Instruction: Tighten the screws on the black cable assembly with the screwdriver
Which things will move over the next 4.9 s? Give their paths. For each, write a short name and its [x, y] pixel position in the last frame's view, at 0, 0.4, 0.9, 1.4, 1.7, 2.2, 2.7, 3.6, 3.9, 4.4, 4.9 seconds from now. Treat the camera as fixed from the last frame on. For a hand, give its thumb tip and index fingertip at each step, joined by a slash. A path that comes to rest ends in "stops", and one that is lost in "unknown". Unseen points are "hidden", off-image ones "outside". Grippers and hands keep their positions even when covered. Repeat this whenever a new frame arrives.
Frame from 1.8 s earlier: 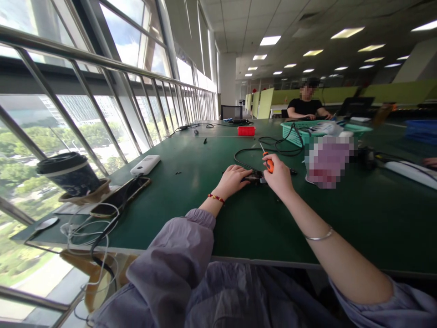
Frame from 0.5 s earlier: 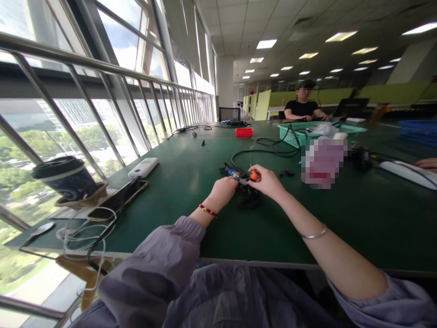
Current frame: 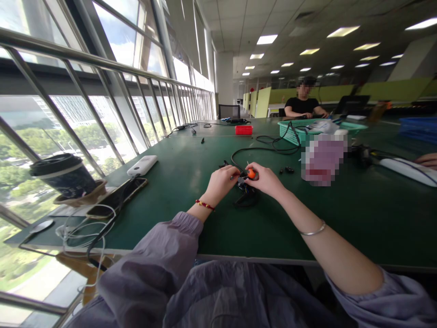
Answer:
orange-handled screwdriver: [251, 172] [251, 173] [251, 173] [251, 173] [251, 174] [250, 174] [249, 173] [247, 173] [246, 173] [246, 171] [257, 162]
left hand: [236, 176]/[239, 176] [236, 177]/[238, 178] [235, 180]/[239, 181] [235, 177]/[241, 176] [237, 179]/[242, 179] [227, 185]/[232, 183] [225, 183]/[229, 186] [236, 182]/[240, 182] [238, 183]/[240, 182] [236, 182]/[238, 177] [235, 183]/[235, 169]
right hand: [246, 182]/[246, 172] [246, 182]/[246, 173] [246, 182]/[246, 173] [247, 181]/[246, 173] [247, 182]/[246, 173] [248, 181]/[245, 173] [247, 183]/[244, 174] [245, 181]/[242, 174] [245, 181]/[242, 174] [247, 179]/[242, 172] [257, 158]/[259, 160]

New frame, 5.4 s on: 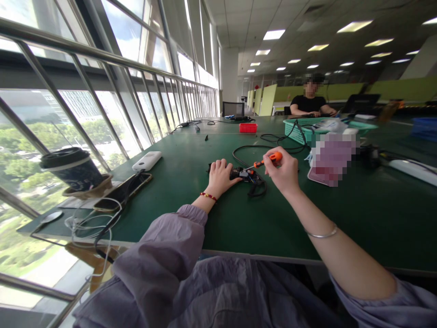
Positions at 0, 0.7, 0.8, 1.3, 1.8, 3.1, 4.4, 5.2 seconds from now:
left hand: [241, 179]/[232, 170] [240, 179]/[232, 169] [240, 179]/[231, 169] [238, 181]/[232, 168] [235, 181]/[232, 168] [229, 174]/[231, 168] stops
right hand: [263, 157]/[265, 160] [264, 158]/[267, 161] [264, 158]/[266, 160] [268, 153]/[264, 161] [265, 156]/[268, 152] [265, 157]/[269, 149] [264, 159]/[265, 154] [265, 158]/[268, 147]

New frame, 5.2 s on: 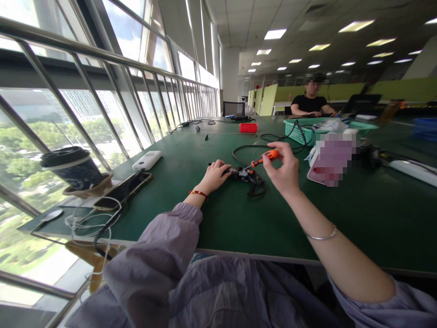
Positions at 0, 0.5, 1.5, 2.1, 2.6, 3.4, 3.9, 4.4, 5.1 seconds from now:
right hand: [264, 158]/[268, 147] [264, 159]/[266, 151] [261, 159]/[264, 152] [261, 159]/[265, 149] [262, 158]/[265, 149] [261, 159]/[264, 154] [261, 158]/[265, 152] [262, 160]/[265, 148] [258, 160]/[262, 156]

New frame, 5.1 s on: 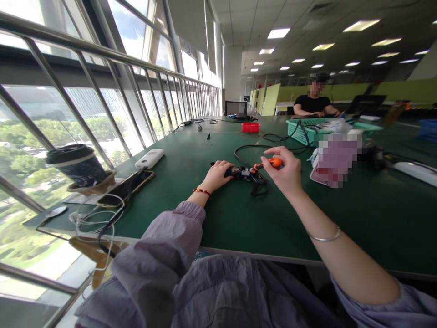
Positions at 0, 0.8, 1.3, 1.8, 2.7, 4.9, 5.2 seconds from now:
orange-handled screwdriver: [265, 165] [264, 158] [264, 159] [264, 159] [264, 159] hidden [296, 155]
right hand: [262, 159]/[266, 156] [266, 160]/[269, 145] stops

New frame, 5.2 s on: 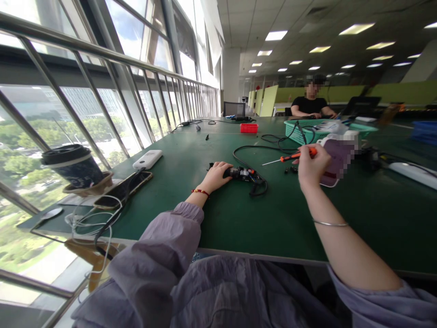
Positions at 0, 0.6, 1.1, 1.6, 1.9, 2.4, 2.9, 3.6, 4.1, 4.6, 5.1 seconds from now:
orange-handled screwdriver: [294, 156] [276, 162] [274, 163] [271, 160] [271, 161] [270, 162] [270, 163] [269, 160] [268, 163] stops
right hand: [300, 147]/[297, 150] [282, 152]/[282, 156] [281, 152]/[280, 157] [276, 156]/[278, 147] [274, 155]/[277, 148] [273, 155]/[276, 148] [273, 155]/[276, 146] [273, 153]/[275, 145] [270, 155]/[272, 148] stops

